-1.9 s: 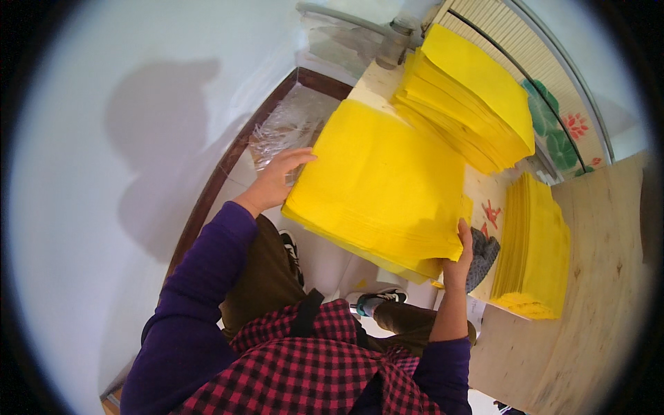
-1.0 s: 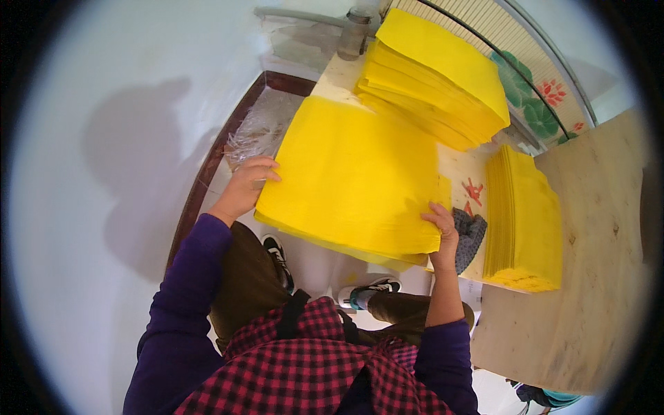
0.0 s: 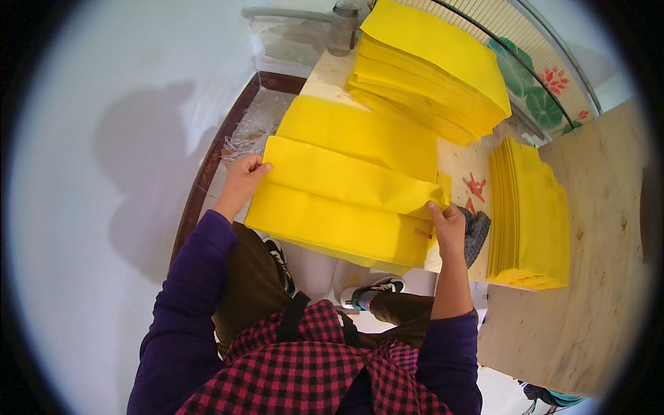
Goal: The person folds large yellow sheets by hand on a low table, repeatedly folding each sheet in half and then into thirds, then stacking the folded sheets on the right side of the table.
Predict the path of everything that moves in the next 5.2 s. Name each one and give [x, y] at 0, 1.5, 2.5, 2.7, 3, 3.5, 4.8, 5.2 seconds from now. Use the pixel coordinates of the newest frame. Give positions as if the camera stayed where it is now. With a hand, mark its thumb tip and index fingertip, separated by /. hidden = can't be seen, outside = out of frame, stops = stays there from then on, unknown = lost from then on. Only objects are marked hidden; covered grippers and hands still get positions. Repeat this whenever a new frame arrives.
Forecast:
right hand: [431, 203]/[428, 201] [436, 181]/[434, 194] [435, 177]/[437, 182] [432, 179]/[434, 183] [429, 182]/[433, 185] [429, 178]/[438, 170] [397, 190]/[408, 174] [390, 189]/[405, 170]

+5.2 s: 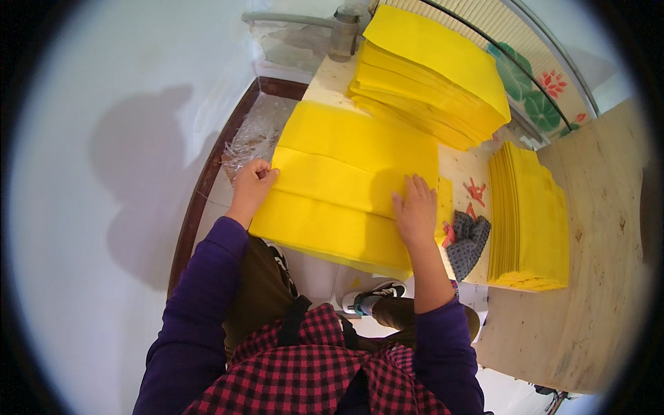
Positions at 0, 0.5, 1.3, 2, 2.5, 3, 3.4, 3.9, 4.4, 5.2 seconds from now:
left hand: [274, 173]/[267, 174] [273, 171]/[266, 174] [274, 169]/[269, 162] [316, 186]/[300, 157] [299, 178]/[285, 148] [333, 191]/[326, 161] unknown
right hand: [393, 195]/[407, 177] [291, 177]/[316, 152] [387, 194]/[417, 176] [389, 194]/[417, 177] [385, 190]/[411, 171] [371, 204]/[395, 181] [395, 205]/[412, 187] [414, 227]/[405, 222] [420, 206]/[413, 203] [426, 209]/[422, 205]

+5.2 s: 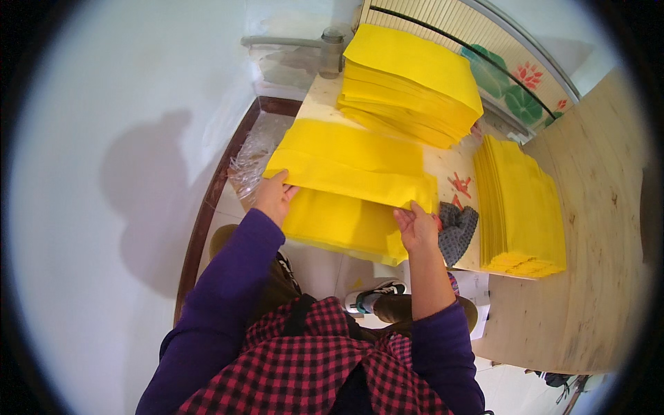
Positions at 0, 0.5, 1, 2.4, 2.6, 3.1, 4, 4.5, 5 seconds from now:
large yellow sheets (thin bunch): [351, 166] [346, 184] [346, 190] [342, 188] [342, 191] [343, 192] [340, 200] [341, 202] [349, 204]
left hand: [284, 170]/[286, 165] [266, 195]/[269, 191] [275, 169]/[276, 172] [279, 155]/[283, 152] [278, 159]/[281, 155] [283, 156]/[287, 151] [273, 168]/[278, 158] [305, 171]/[308, 150] [308, 186]/[312, 166]
right hand: [413, 203]/[409, 200] [420, 226]/[413, 221] [423, 210]/[418, 210] [427, 179]/[427, 175] [426, 188]/[426, 183] [424, 199]/[424, 195] [418, 213]/[420, 207] [419, 213]/[421, 207] [439, 215]/[436, 204]

